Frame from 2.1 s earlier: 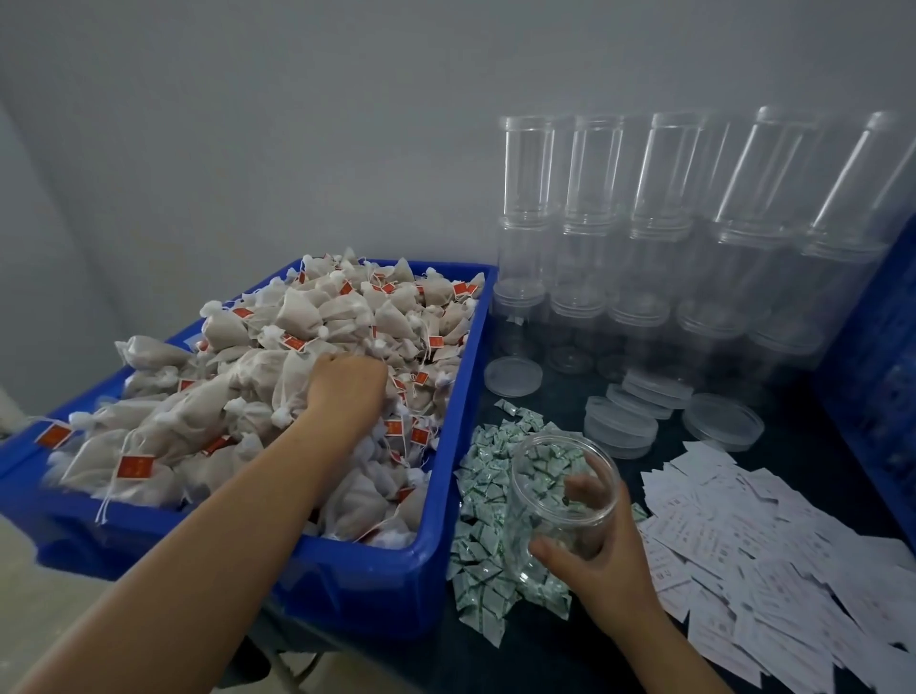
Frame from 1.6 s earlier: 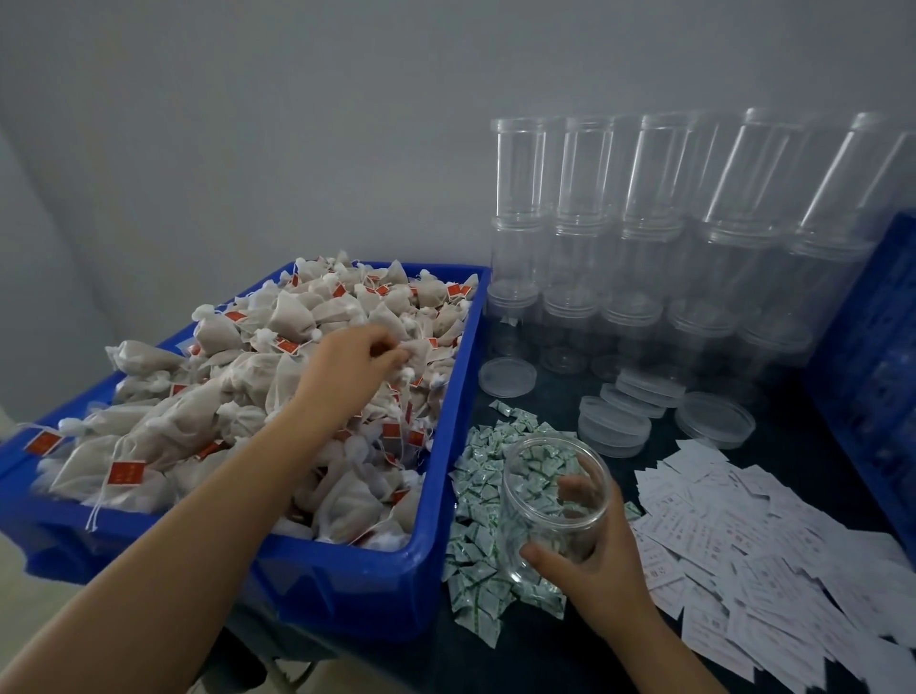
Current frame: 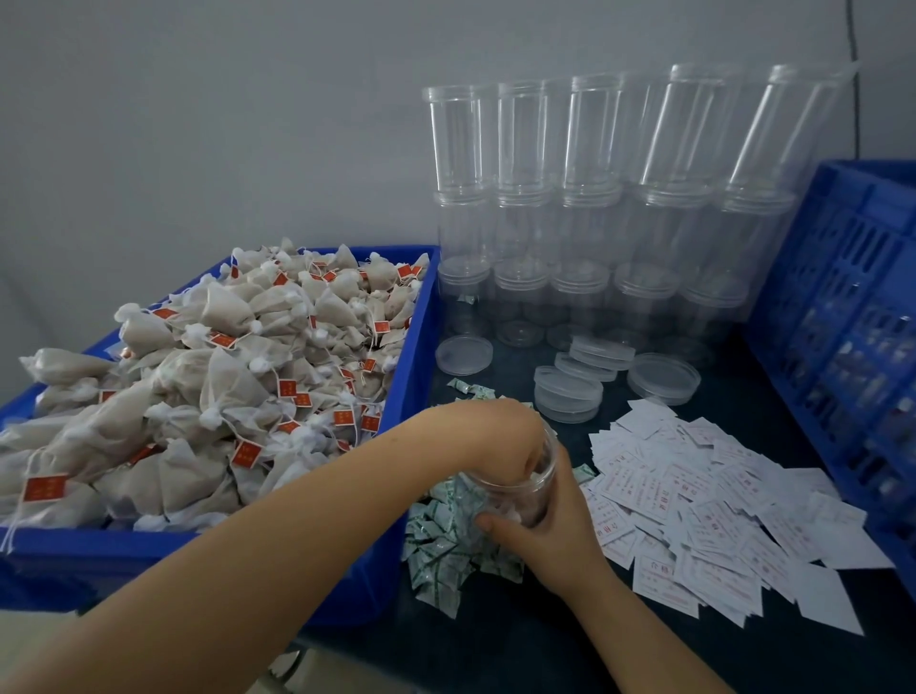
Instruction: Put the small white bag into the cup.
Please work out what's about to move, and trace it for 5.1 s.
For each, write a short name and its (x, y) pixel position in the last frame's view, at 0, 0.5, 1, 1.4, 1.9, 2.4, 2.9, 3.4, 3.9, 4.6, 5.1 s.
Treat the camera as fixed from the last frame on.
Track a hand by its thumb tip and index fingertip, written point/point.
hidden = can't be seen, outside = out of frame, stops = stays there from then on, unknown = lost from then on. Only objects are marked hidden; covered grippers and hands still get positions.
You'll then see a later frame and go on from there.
small white bag with red tag: (518, 499) (504, 517) (500, 520) (501, 519) (501, 518) (502, 518) (506, 524) hidden hidden hidden hidden
small white bag with red tag: hidden hidden hidden hidden (343, 442) (410, 340) (509, 433) (519, 463) (499, 501) stops
left hand: (520, 463)/(509, 477) (526, 473)/(528, 468) (352, 425)/(351, 404) (336, 454)/(333, 446) (338, 419)/(339, 426) (398, 318)/(394, 322) (505, 412)/(505, 415) (506, 449)/(495, 454) (470, 396)/(473, 396) (299, 428)/(307, 425) (285, 434)/(306, 410)
right hand: (468, 511)/(516, 414) (467, 518)/(513, 422) (469, 539)/(511, 426) (471, 537)/(512, 426) (475, 535)/(515, 425) (469, 530)/(512, 424) (474, 523)/(507, 434) (473, 520)/(512, 422) (472, 529)/(513, 427) stops

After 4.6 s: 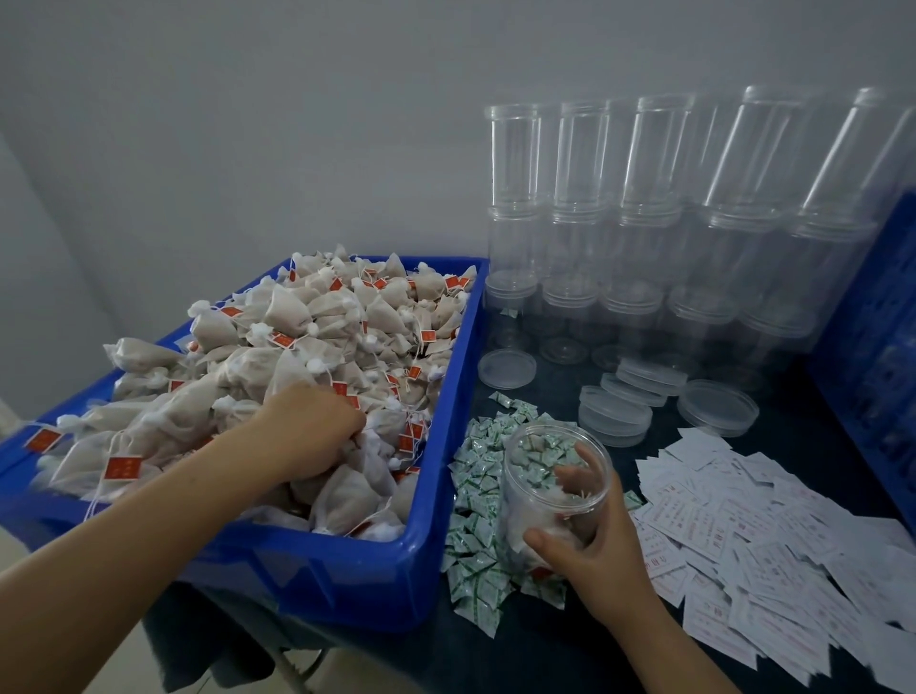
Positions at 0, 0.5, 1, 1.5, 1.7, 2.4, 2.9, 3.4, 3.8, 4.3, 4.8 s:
small white bag with red tag: (292, 375) (292, 375) (368, 372) (517, 377) (556, 423) (566, 498) (562, 508) (553, 516) (550, 519) (561, 507) hidden
small white bag with red tag: hidden hidden hidden hidden hidden hidden hidden hidden (336, 443) (484, 392) (566, 455)
left hand: (348, 430)/(355, 427) (334, 435)/(355, 412) (374, 355)/(367, 362) (532, 368)/(534, 350) (562, 411)/(566, 397) (581, 446)/(563, 438) (487, 392)/(472, 395) (358, 432)/(363, 415) (361, 431)/(345, 435) (496, 372)/(481, 367) (575, 433)/(558, 418)
right hand: (518, 552)/(565, 449) (519, 555)/(565, 448) (519, 554)/(562, 450) (519, 551)/(563, 446) (519, 551)/(564, 445) (516, 544)/(570, 435) (595, 470)/(557, 445) (590, 430)/(585, 414) (561, 454)/(557, 422) (530, 539)/(581, 435) (528, 535)/(575, 439)

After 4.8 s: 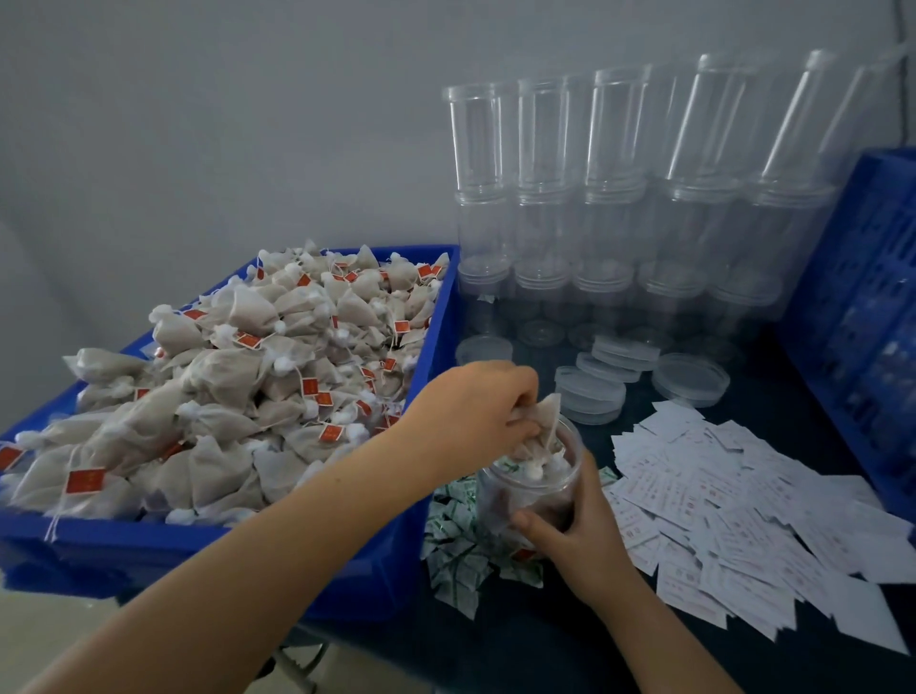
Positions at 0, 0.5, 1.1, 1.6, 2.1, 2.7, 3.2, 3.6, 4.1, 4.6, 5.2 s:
small white bag with red tag: (534, 436) (534, 468) (530, 470) (532, 467) (533, 466) (532, 465) (530, 466) (533, 474) hidden hidden hidden
small white bag with red tag: hidden hidden hidden hidden hidden (374, 416) (422, 360) (540, 426) (541, 472) (532, 489) (525, 482)
left hand: (541, 414)/(525, 401) (524, 434)/(499, 450) (490, 382)/(483, 388) (381, 449)/(367, 415) (375, 453)/(369, 425) (386, 398)/(370, 389) (419, 342)/(414, 328) (537, 406)/(540, 393) (540, 455)/(548, 449) (551, 454)/(535, 467) (564, 397)/(566, 412)

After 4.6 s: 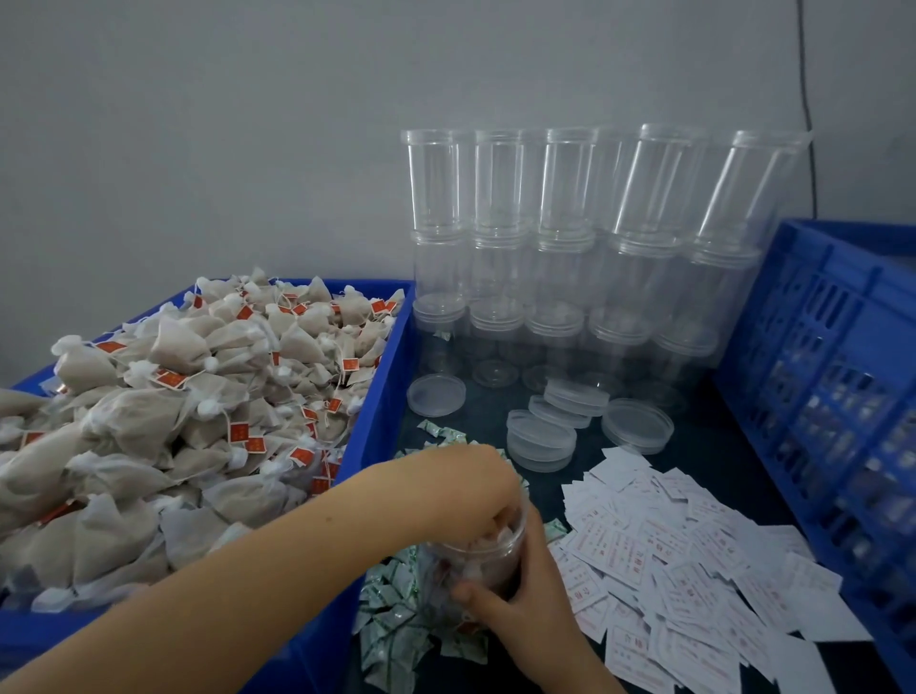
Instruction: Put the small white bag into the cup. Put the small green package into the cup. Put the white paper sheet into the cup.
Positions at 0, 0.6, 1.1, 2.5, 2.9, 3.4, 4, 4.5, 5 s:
transparent plastic cup: (472, 560) (473, 549) (489, 537) (489, 542) (487, 542) (486, 543) (571, 523) (739, 571) (737, 578)
small white bag with red tag: (477, 551) (470, 543) (491, 534) (496, 538) (494, 541) (496, 543) (578, 529) (751, 579) (746, 584)
small green packet: hidden hidden hidden (502, 493) (503, 511) (501, 516) (574, 508) (742, 554) (742, 561)
left hand: (498, 511)/(480, 526) (512, 450)/(514, 467) (473, 453)/(477, 447) (493, 500)/(493, 487) (489, 510)/(490, 512) (493, 509)/(495, 506) (530, 387)/(544, 389) (644, 561)/(619, 513) (617, 529)/(623, 531)
right hand: (444, 594)/(484, 477) (437, 592)/(486, 479) (454, 573)/(507, 473) (456, 580)/(514, 477) (448, 574)/(503, 469) (449, 570)/(502, 468) (535, 569)/(603, 463) (704, 606)/(777, 517) (690, 601)/(766, 529)

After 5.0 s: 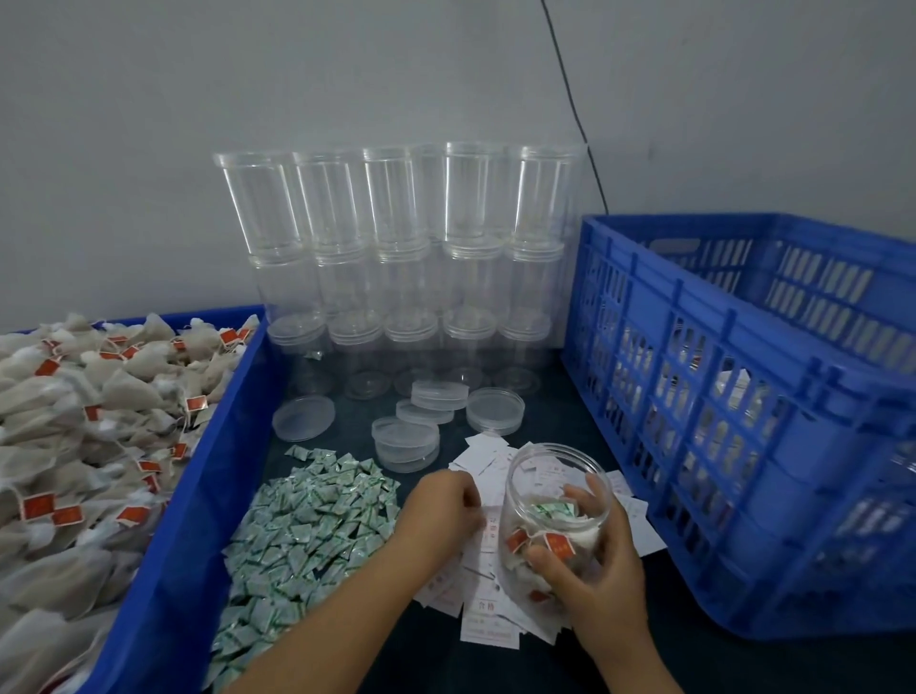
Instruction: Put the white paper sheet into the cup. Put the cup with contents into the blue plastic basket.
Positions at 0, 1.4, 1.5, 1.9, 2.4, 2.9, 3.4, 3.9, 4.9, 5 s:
transparent plastic cup: (552, 527) (553, 523) (553, 524) (552, 526) (549, 526) (555, 482) (614, 304) (783, 214) hidden hidden
small green packet: (555, 511) hidden hidden (552, 516) (552, 514) (558, 479) (621, 282) hidden hidden hidden
white paper sheet: (487, 532) (553, 508) (555, 510) (536, 519) hidden hidden hidden hidden hidden hidden
left hand: (475, 510)/(477, 509) (549, 470)/(545, 455) (551, 476)/(546, 457) (573, 435)/(553, 446) (575, 627)/(523, 466) (570, 567)/(518, 430) (631, 410)/(537, 269) (600, 391)/(583, 337) (552, 378)/(547, 354) (554, 378)/(549, 354)
right hand: (516, 556)/(573, 480) (515, 564)/(565, 475) (517, 563)/(566, 470) (516, 566)/(562, 477) (518, 568)/(566, 477) (546, 493)/(561, 358) (647, 273)/(585, 221) (771, 190)/(792, 162) (651, 317)/(675, 302) (648, 308)/(674, 279)

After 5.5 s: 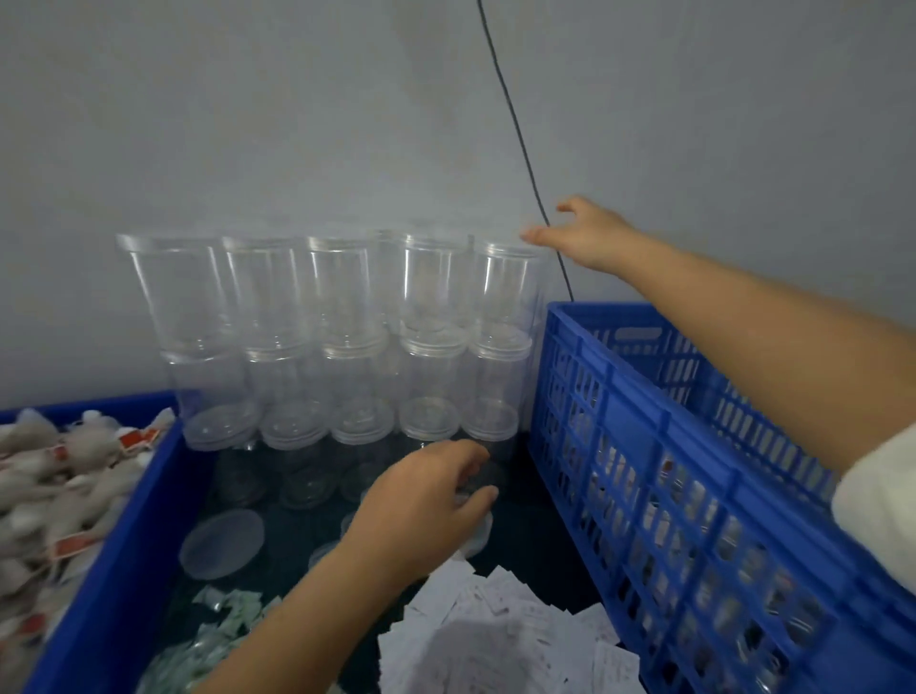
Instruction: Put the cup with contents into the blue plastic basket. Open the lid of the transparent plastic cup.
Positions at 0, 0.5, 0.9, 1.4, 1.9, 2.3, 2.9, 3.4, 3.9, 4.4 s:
transparent plastic cup: (508, 293) (517, 266) (390, 430) outside outside outside outside outside outside outside
round clear plastic lid: (514, 249) (522, 210) (449, 378) outside outside outside outside outside (487, 490) (461, 518)
left hand: (499, 478)/(493, 439) (382, 511)/(385, 472) (380, 643)/(346, 531) outside outside/(332, 687) outside/(341, 652) outside/(319, 689) outside/(303, 672) outside/(236, 624) outside/(227, 640)
right hand: (517, 225)/(555, 204) (489, 206)/(553, 192) (390, 395)/(456, 319) (363, 659)/outside (380, 644)/(380, 672) outside/(366, 670) (382, 654)/outside outside/(336, 679) (456, 531)/(493, 439) (433, 527)/(486, 480)

